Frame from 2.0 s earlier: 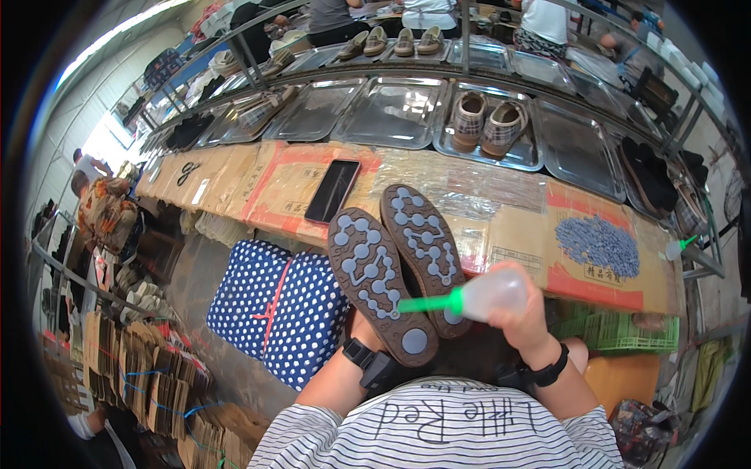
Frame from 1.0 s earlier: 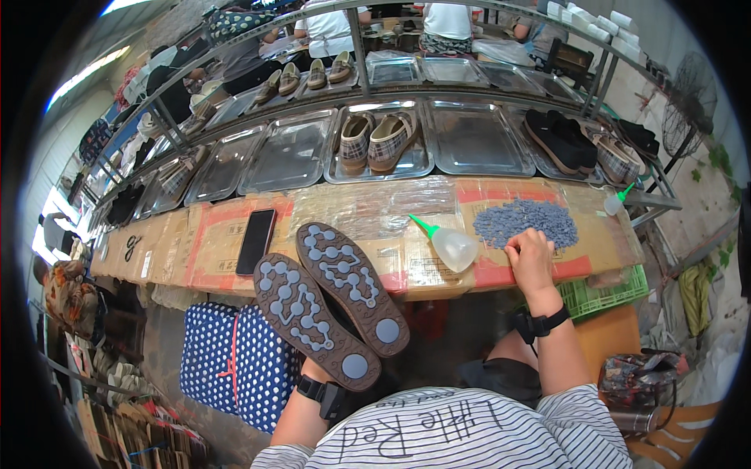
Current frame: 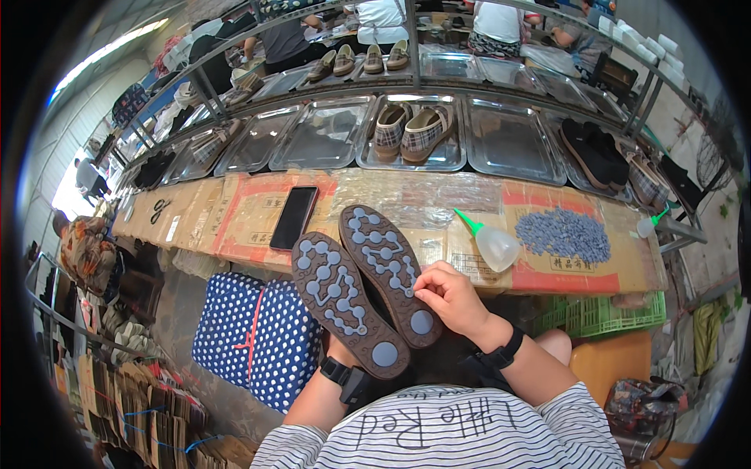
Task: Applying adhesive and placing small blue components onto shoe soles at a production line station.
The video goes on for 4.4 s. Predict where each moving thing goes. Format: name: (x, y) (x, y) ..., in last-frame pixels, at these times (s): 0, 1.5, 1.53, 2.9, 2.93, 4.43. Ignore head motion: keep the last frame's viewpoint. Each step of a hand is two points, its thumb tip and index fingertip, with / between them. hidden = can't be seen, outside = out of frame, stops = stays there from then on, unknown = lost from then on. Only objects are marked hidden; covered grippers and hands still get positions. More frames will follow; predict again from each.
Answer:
pair of black shoes with brown soles: hidden hidden hidden (367, 282) (367, 282) (448, 152)
right hand: (419, 292)/(418, 287) (537, 259)/(539, 256) (536, 257)/(538, 255) (378, 330)/(375, 323) (378, 332)/(374, 325) (542, 294)/(545, 284)

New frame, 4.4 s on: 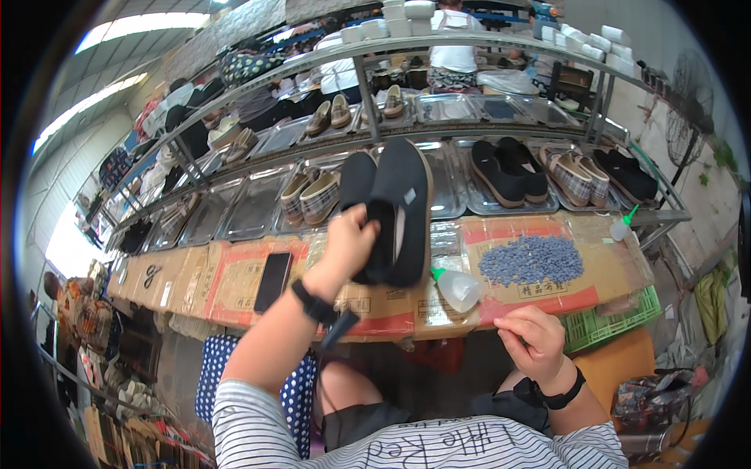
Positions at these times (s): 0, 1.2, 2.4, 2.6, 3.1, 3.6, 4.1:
glue bottle with green nozzle: (456, 288) hidden (492, 314) (488, 337) (490, 338) (491, 334) (468, 357)
pair of black shoes with brown soles: (388, 211) (404, 189) stops
pair of black shoes with brown soles: (509, 170) (397, 280) (381, 338) (382, 337) (388, 337) (393, 335) (395, 332)
left hand: (374, 221)/(374, 213) (355, 315)/(360, 310) (399, 328)/(398, 334) (400, 327)/(398, 333) (404, 333)/(402, 338) stops
right hand: (502, 328)/(501, 320) (405, 329)/(425, 311) (488, 332)/(507, 290) (484, 357)/(500, 311) (485, 358)/(501, 317) (490, 351)/(496, 310) (468, 379)/(474, 332)

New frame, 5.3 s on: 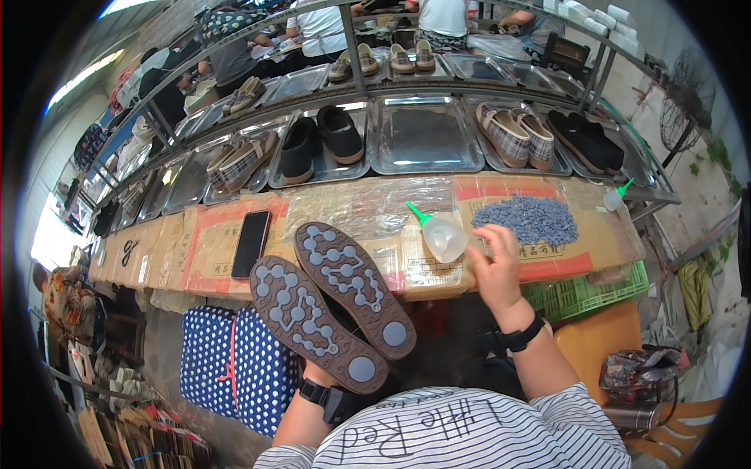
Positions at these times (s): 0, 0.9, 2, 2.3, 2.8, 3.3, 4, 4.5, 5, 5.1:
pair of black shoes with brown soles: (334, 305) (340, 304) (342, 302) (342, 303) (343, 302) (347, 298) (355, 296) (354, 297) (401, 232) (377, 169)
left hand: (366, 324)/(366, 322) (364, 324)/(363, 322) (364, 336)/(364, 331) (362, 339)/(362, 333) (363, 341)/(362, 335) (370, 328)/(368, 322) (376, 327)/(370, 318) (372, 309)/(370, 305) (378, 246)/(369, 248) (364, 181)/(354, 183)
right hand: (468, 251)/(479, 233) (415, 289)/(413, 284) (417, 310)/(407, 301) (493, 249)/(496, 247) (466, 252)/(466, 248) (361, 340)/(358, 335) (371, 345)/(360, 340) (399, 339)/(381, 335) (519, 273)/(519, 265) (522, 275)/(522, 266)

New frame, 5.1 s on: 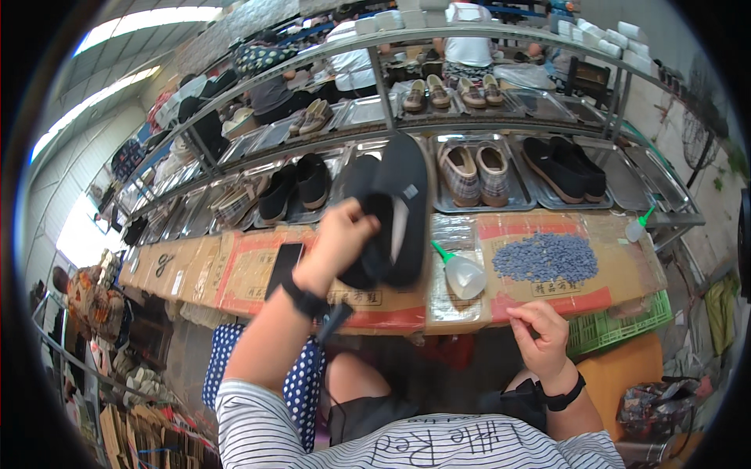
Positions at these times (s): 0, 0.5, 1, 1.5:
pair of black shoes with brown soles: (386, 211) (383, 179) stops
pair of black shoes with brown soles: (564, 168) (564, 168) (545, 166) (405, 302)
left hand: (372, 223)/(362, 224) (390, 289)/(393, 288) (391, 297)/(395, 296) (388, 311)/(380, 317)
right hand: (516, 317)/(515, 309) (577, 201)/(577, 181) (540, 181)/(557, 173) (405, 368)/(418, 356)

